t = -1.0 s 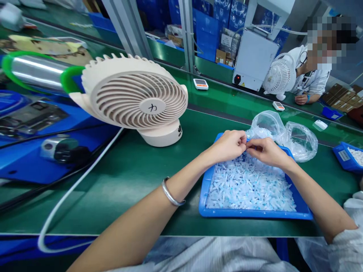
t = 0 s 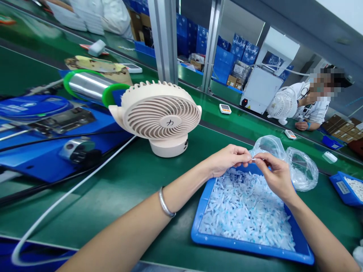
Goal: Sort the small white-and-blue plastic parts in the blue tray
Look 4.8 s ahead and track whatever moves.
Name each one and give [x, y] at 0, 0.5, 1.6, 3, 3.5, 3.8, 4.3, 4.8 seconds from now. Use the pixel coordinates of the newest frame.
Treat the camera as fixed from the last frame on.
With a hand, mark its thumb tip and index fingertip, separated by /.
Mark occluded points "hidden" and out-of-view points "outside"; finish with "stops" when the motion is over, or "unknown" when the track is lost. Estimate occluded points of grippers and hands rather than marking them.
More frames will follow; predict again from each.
left hand: [253, 158]/[252, 164] [252, 161]/[248, 168] [252, 158]/[245, 166] [241, 148]/[239, 150] [242, 151]/[242, 155] [243, 152]/[243, 156] [245, 153]/[245, 158] [242, 174]/[240, 180]
right hand: [257, 161]/[252, 161] [253, 164]/[247, 167] [252, 164]/[250, 170] [245, 186]/[244, 183] [234, 194]/[235, 197] [235, 195]/[234, 197] [234, 195]/[232, 197] [253, 174]/[248, 176]

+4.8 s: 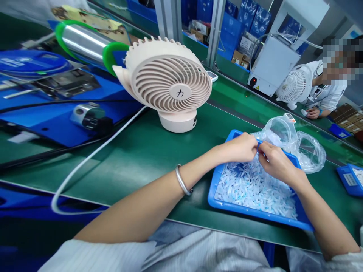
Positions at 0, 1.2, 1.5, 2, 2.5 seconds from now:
small white-and-blue plastic part: [258, 148] [262, 140] [265, 141] [263, 144] [264, 140]
left hand: [251, 153]/[250, 157] [262, 140]/[261, 145] [268, 140]/[264, 148] [269, 142]/[260, 152] [266, 134]/[262, 147]
right hand: [261, 154]/[256, 155] [266, 144]/[263, 141] [268, 142]/[264, 145] [265, 146]/[262, 150] [269, 144]/[263, 145]

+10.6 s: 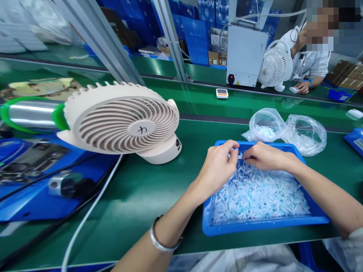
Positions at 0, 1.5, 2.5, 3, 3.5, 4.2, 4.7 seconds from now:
left hand: [236, 150]/[241, 150] [237, 144]/[240, 150] [243, 143]/[237, 155] [239, 140]/[234, 157] [238, 144]/[236, 157] [237, 141]/[234, 160] [225, 146]/[220, 149]
right hand: [250, 160]/[249, 168] [248, 156]/[243, 160] [244, 149]/[239, 152] [242, 152]/[238, 157] [245, 148]/[242, 157] [242, 149]/[239, 153] [239, 163]/[233, 168]

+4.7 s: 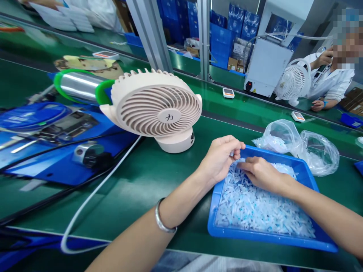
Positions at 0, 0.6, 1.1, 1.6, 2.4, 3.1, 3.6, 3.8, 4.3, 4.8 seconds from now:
small white-and-blue plastic part: hidden hidden hidden hidden hidden [249, 147] [254, 149] [255, 150] [258, 150] [205, 140]
left hand: [241, 149]/[237, 150] [245, 144]/[243, 147] [245, 143]/[243, 147] [244, 143]/[243, 147] [244, 141]/[242, 145] [248, 140]/[251, 144] [258, 149]/[255, 158] [256, 149]/[255, 154] [259, 152]/[257, 157] [208, 121]/[214, 124]
right hand: [247, 169]/[240, 172] [244, 172]/[238, 176] [235, 179]/[236, 180] unknown

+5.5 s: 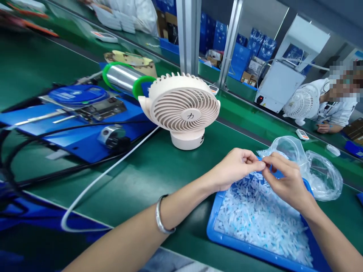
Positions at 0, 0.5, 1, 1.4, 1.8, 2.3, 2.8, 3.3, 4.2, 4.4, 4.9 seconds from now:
small white-and-blue plastic part: [264, 164] [262, 160] [263, 160] [261, 161] [260, 163] [261, 159] [260, 161] [260, 160] [246, 157] [241, 153] [236, 159]
left hand: [266, 165]/[264, 169] [262, 164]/[259, 168] [262, 160]/[260, 165] [263, 161]/[260, 165] [264, 159]/[259, 168] [263, 154]/[261, 166] [262, 158]/[256, 169] [259, 154]/[253, 168] [249, 153]/[245, 154] [246, 151]/[245, 148] [245, 149]/[246, 146]
right hand: [264, 167]/[259, 167] [268, 165]/[261, 159] [267, 163]/[263, 161] [266, 162]/[261, 162] [263, 165]/[257, 167] [265, 164]/[259, 163] [264, 165]/[259, 173] [261, 165]/[259, 168] [256, 187]/[253, 186] [241, 204]/[242, 203] [235, 197]/[232, 201]

